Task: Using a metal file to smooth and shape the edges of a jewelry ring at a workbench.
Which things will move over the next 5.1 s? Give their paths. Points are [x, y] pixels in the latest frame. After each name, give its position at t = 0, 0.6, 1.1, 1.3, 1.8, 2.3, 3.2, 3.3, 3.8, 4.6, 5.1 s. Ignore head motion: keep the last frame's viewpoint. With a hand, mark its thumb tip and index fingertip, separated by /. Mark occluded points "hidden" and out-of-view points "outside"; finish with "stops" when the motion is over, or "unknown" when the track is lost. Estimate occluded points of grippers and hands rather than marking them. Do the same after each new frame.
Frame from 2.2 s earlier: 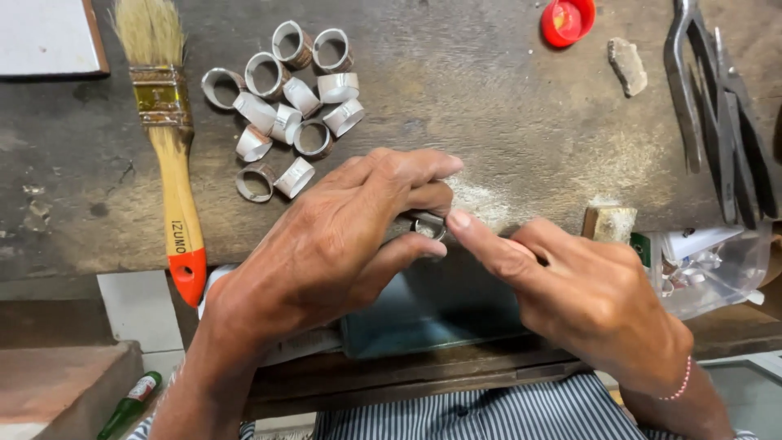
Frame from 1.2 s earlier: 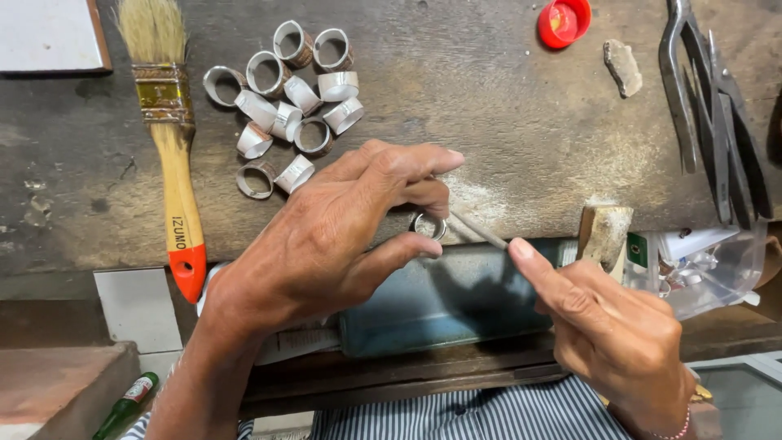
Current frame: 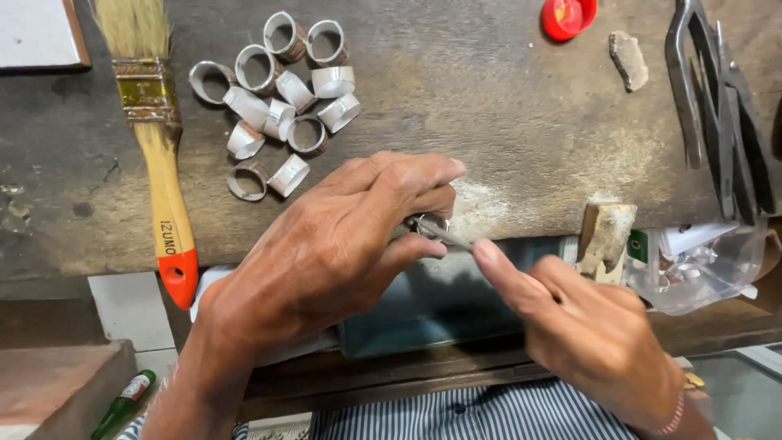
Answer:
patterned silver ring: [431, 226] [426, 220] [425, 221] [426, 221] [426, 220] [427, 221] [452, 236] [475, 263] [553, 298] [553, 304] [561, 312]
slim metal file with red handle: [447, 236] [441, 216] [433, 208] [453, 241] [444, 234] [428, 221] [522, 144] [514, 140] [543, 167] [571, 176] [578, 173]
left hand: [444, 249]/[450, 170] [435, 236]/[438, 181] [431, 232]/[437, 176] [436, 246]/[441, 175] [441, 240]/[439, 177] [437, 234]/[438, 176] [467, 252]/[469, 193] [484, 278]/[490, 232] [538, 315]/[538, 261] [546, 327]/[553, 286] [552, 328]/[564, 304]
right hand: [534, 281]/[488, 248] [538, 241]/[478, 218] [519, 241]/[458, 213] [564, 283]/[501, 258] [537, 276]/[483, 246] [510, 248]/[460, 225] [574, 187]/[560, 158] [567, 187]/[551, 153] [577, 217]/[575, 184] [598, 237]/[607, 184] [615, 234]/[610, 187]

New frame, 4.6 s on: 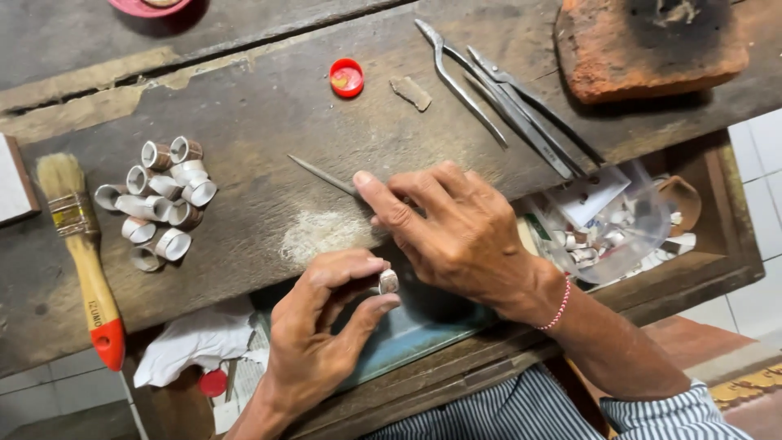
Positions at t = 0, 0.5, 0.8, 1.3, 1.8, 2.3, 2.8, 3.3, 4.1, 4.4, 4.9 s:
patterned silver ring: [387, 282] [403, 289] [408, 295] [402, 286] [401, 285] [399, 283] [397, 283] [381, 277] stops
slim metal file with red handle: [326, 177] [328, 173] [324, 177] [325, 177] [327, 176] [327, 176] [321, 188] [309, 199] stops
left hand: [393, 305]/[378, 267] [403, 306]/[400, 281] [412, 314]/[408, 287] [403, 299]/[406, 278] [399, 297]/[403, 278] [403, 295]/[404, 276] [400, 292]/[402, 274] [385, 296]/[370, 261] [388, 295]/[371, 260] [387, 298]/[375, 261] [388, 297]/[385, 264]
right hand: [377, 216]/[361, 175] [387, 209]/[364, 177] [396, 212]/[362, 185] [391, 213]/[364, 187] [392, 214]/[364, 186] [398, 213]/[367, 186] [383, 221]/[360, 197] [380, 222]/[348, 200] [386, 219]/[353, 202] stops

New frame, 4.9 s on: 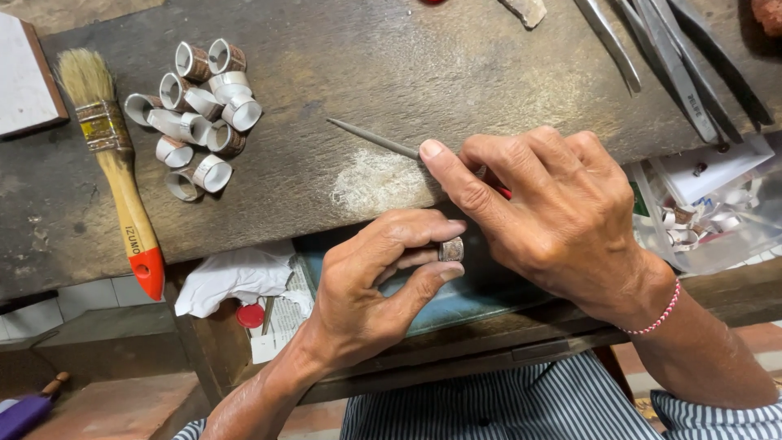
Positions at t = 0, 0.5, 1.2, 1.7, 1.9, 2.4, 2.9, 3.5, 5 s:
patterned silver ring: [451, 249] [452, 249] [435, 256] [446, 260] [442, 265] [413, 259] [421, 247] [414, 234] [394, 227]
slim metal file with red handle: [378, 138] [379, 135] [371, 142] [372, 141] [371, 140] [372, 150] [371, 152] [371, 155] [373, 159]
left hand: [456, 268]/[458, 230] [456, 262]/[459, 228] [460, 283]/[453, 240] [437, 269]/[467, 236] [450, 291]/[461, 247] [417, 276]/[417, 239] [423, 277]/[404, 239] [426, 258]/[408, 225] [392, 240]/[379, 204]
right hand: [478, 174]/[431, 144] [468, 173]/[432, 142] [442, 171]/[416, 148] [448, 178]/[421, 147] [444, 166]/[418, 148] [467, 178]/[421, 150] [452, 183]/[423, 151] stops

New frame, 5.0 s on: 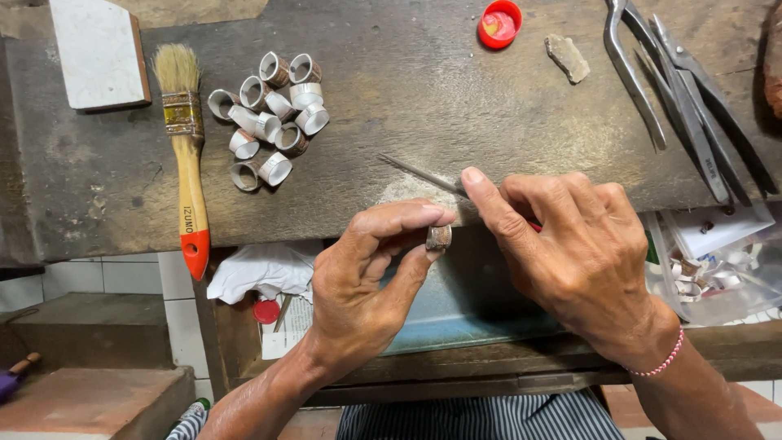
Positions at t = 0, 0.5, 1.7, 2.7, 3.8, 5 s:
left hand: [434, 249]/[430, 214] [458, 264]/[446, 233] [448, 261]/[438, 211] [444, 261]/[418, 207] [435, 252]/[414, 199] [446, 258]/[414, 200]

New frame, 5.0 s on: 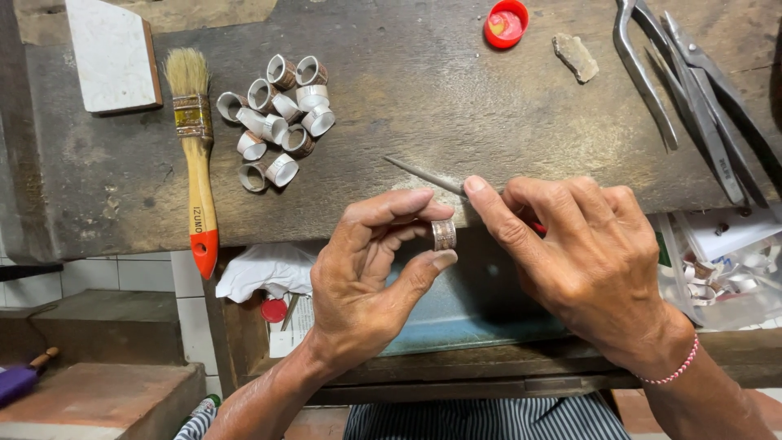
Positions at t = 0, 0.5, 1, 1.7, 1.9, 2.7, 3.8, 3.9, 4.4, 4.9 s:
patterned silver ring: [444, 235] [445, 236] [447, 237] [430, 226] [425, 223] [407, 225] hidden hidden hidden hidden
slim metal file with red handle: [428, 175] [429, 181] [433, 182] [451, 174] [484, 158] [506, 217] [457, 233] [448, 234] [449, 235] [443, 223]
left hand: [449, 258]/[417, 200] [454, 262]/[422, 204] [456, 262]/[430, 208] [425, 225]/[435, 212] [425, 227]/[431, 202] [415, 232]/[410, 211] [401, 223]/[401, 218] [395, 220]/[401, 218] [383, 214]/[401, 216] [390, 214]/[402, 213]
right hand: [502, 206]/[472, 182] [508, 202]/[475, 179] [503, 204]/[476, 178] [508, 201]/[494, 169] [540, 189]/[521, 161] [544, 277]/[533, 252] [534, 276]/[477, 253] [526, 271]/[467, 250] [523, 263]/[462, 245] [502, 241]/[453, 229]

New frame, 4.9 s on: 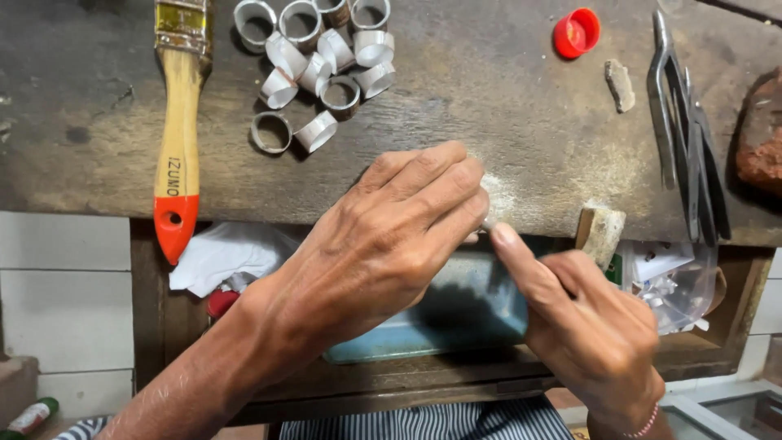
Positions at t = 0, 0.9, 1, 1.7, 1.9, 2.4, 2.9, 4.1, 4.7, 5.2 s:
slim metal file with red handle: [487, 226] [496, 230] [497, 231] [482, 230] [496, 226] [501, 222] [488, 228] [500, 239] [489, 226] hidden
left hand: [464, 211]/[470, 211] [470, 206]/[476, 206] [460, 202]/[472, 206] [473, 207]/[468, 216] [463, 198]/[471, 206] [467, 217]/[479, 196] [485, 223]/[473, 206] [481, 218]/[479, 201] [472, 206]/[480, 200] [477, 208]/[484, 198]
right hand: [553, 254]/[504, 235] [539, 245]/[496, 221] [577, 266]/[519, 247] [532, 263]/[499, 234] [586, 266]/[519, 241] [591, 254]/[534, 240] [545, 272]/[516, 235] [595, 281]/[540, 259] [540, 276]/[513, 236] [534, 245]/[498, 218]

